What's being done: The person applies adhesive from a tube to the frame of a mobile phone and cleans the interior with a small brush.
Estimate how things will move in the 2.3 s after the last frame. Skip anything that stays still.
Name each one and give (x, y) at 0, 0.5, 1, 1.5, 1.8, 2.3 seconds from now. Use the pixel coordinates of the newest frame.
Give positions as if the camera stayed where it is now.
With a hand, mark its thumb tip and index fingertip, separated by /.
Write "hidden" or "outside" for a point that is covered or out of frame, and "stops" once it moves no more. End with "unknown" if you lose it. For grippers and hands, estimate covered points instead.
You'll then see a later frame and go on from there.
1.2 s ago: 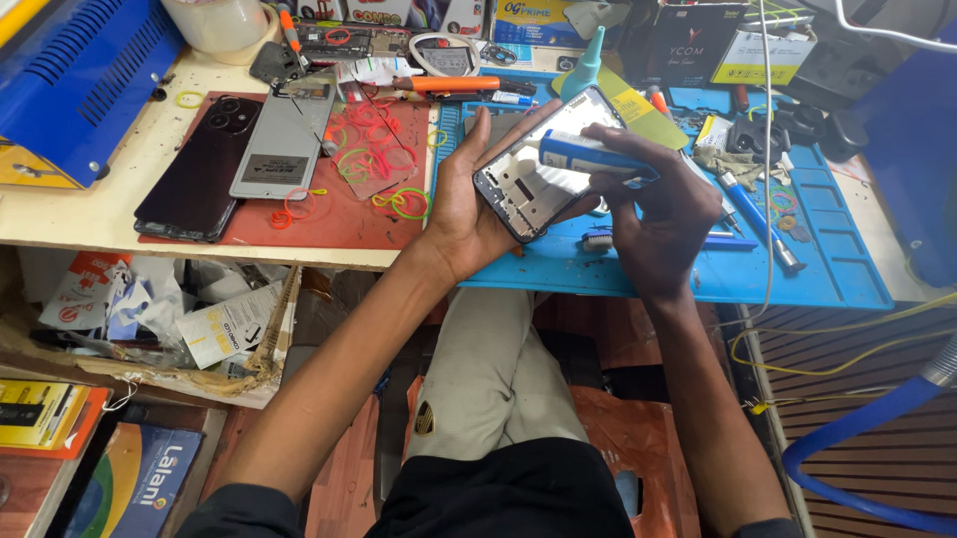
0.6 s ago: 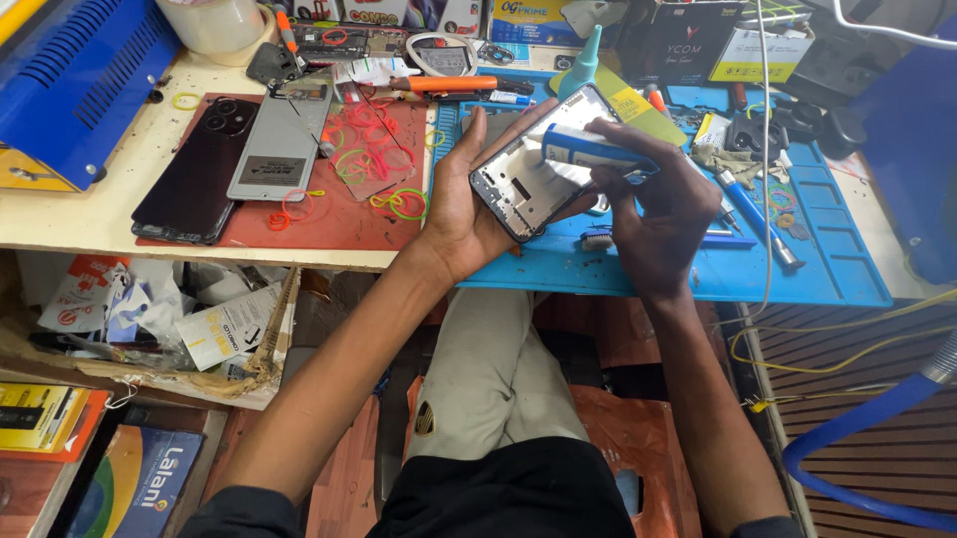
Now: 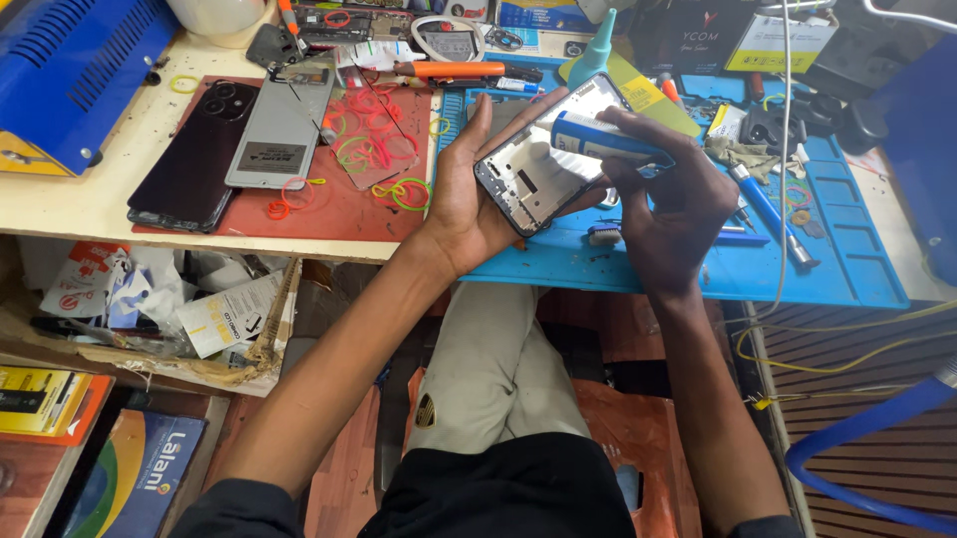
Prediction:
blue and white adhesive tube: (606, 143) (609, 142) (616, 139) (626, 133) stops
right hand: (604, 158)/(626, 117) (607, 158)/(631, 113) (614, 154)/(635, 109) (620, 149)/(646, 106) (626, 148)/(650, 104) (628, 146)/(654, 104)

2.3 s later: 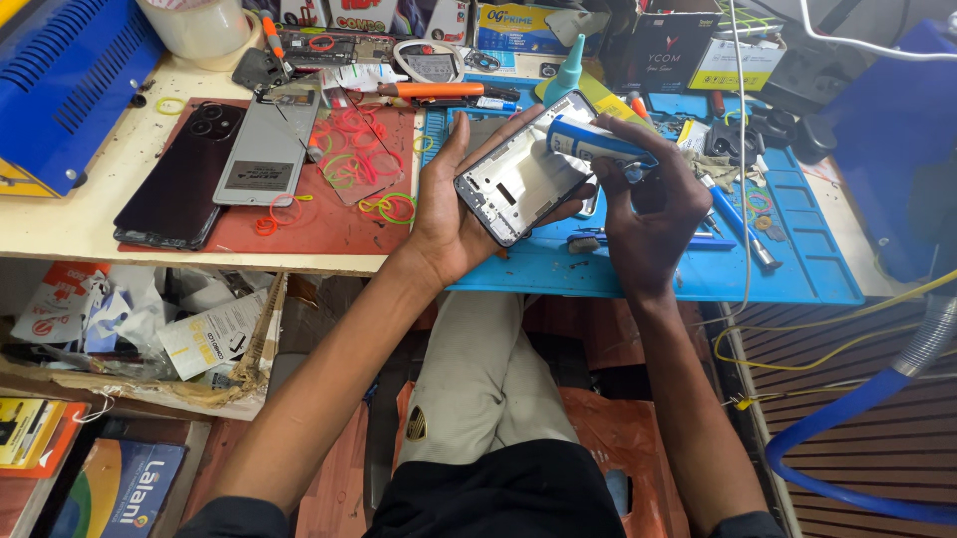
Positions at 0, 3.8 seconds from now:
silver phone frame with black rim: (529, 169) (492, 149)
blue and white adhesive tube: (597, 143) (626, 182)
left hand: (453, 108)/(543, 106) (445, 144)/(508, 113)

